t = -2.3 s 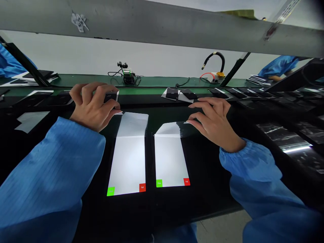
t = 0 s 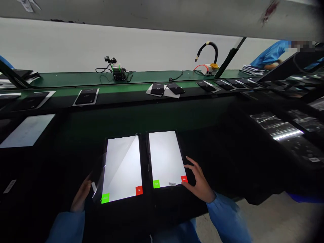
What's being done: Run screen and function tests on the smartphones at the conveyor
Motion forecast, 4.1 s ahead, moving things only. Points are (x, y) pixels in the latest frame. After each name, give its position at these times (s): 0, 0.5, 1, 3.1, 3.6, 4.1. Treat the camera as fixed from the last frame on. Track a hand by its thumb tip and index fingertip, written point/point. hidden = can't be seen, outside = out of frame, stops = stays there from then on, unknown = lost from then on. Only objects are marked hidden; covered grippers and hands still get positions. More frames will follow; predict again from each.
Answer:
black foam tray: (145, 169) (145, 169) (146, 132) (163, 103) stops
clear protective film: (114, 165) (122, 171) (122, 171) hidden hidden hidden
left hand: (90, 181)/(93, 174) (89, 222)/(88, 202) (122, 163)/(111, 150) unknown
right hand: (183, 181)/(184, 168) (190, 215)/(201, 187) (175, 153)/(183, 138) unknown

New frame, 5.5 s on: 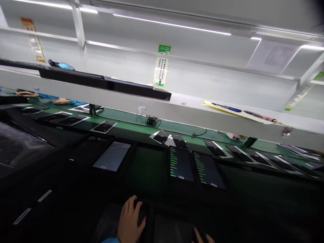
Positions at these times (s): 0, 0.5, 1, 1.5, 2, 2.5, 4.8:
tablet with blue mountain wallpaper: (119, 226) (120, 226) (119, 234) outside outside outside (120, 217)
tablet with red wallpaper: hidden hidden hidden outside outside outside (166, 238)
left hand: (140, 213)/(141, 204) (141, 215)/(142, 203) (113, 206)/(113, 197) (102, 218)/(103, 203) outside/(97, 220) outside/(91, 230) (124, 236)/(134, 216)

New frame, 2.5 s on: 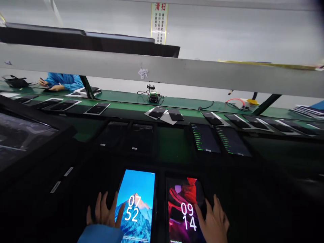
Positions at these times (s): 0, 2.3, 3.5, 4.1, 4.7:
tablet with blue mountain wallpaper: (134, 208) (139, 183) hidden (134, 186) (131, 188)
tablet with red wallpaper: (185, 211) (179, 193) (177, 193) (178, 194) (180, 194)
left hand: (120, 202)/(116, 192) (143, 194)/(150, 181) unknown
right hand: (197, 204)/(203, 199) (201, 191)/(199, 178) (193, 190)/(196, 177) (193, 191)/(197, 177) (193, 192)/(192, 179)

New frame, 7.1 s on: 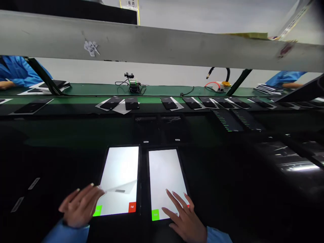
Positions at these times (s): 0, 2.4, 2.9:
clear protective film: (168, 183) (171, 154) (171, 155)
right hand: (167, 223)/(164, 210) (200, 153)/(200, 155) (201, 157)/(201, 160)

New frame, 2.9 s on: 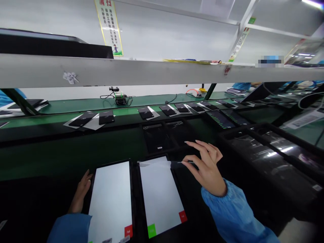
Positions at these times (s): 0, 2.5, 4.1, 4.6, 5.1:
tablet with blue mountain wallpaper: (111, 204) (111, 204) (96, 139) (102, 143) (102, 143)
tablet with orange fruit wallpaper: hidden hidden hidden (119, 206) (128, 200)
tablet with fox wallpaper: hidden hidden hidden (170, 194) (166, 186)
black foam tray: (137, 202) (137, 202) (115, 138) (137, 138) (137, 138)
clear protective film: (159, 163) (160, 194) hidden hidden hidden
left hand: (89, 177)/(87, 170) (85, 238)/(79, 214) (110, 163)/(94, 158) unknown
right hand: (184, 160)/(185, 162) (172, 206)/(166, 193) unknown

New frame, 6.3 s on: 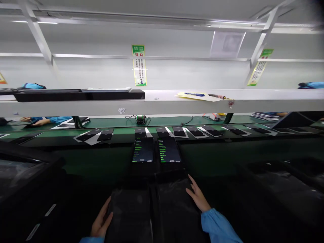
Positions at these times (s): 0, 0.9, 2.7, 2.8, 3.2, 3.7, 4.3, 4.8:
tablet with orange fruit wallpaper: (130, 217) (129, 206) hidden hidden (128, 211) (126, 220) stops
tablet with fox wallpaper: (178, 211) (173, 200) (175, 206) (175, 205) (175, 208) stops
left hand: (109, 205)/(109, 195) (146, 182)/(145, 178) unknown
right hand: (186, 183)/(186, 172) (182, 181)/(182, 173) (185, 193)/(191, 184) (187, 202)/(193, 188) (181, 224)/(182, 196) (191, 214)/(191, 194) (187, 226)/(186, 203) (187, 227)/(187, 206)

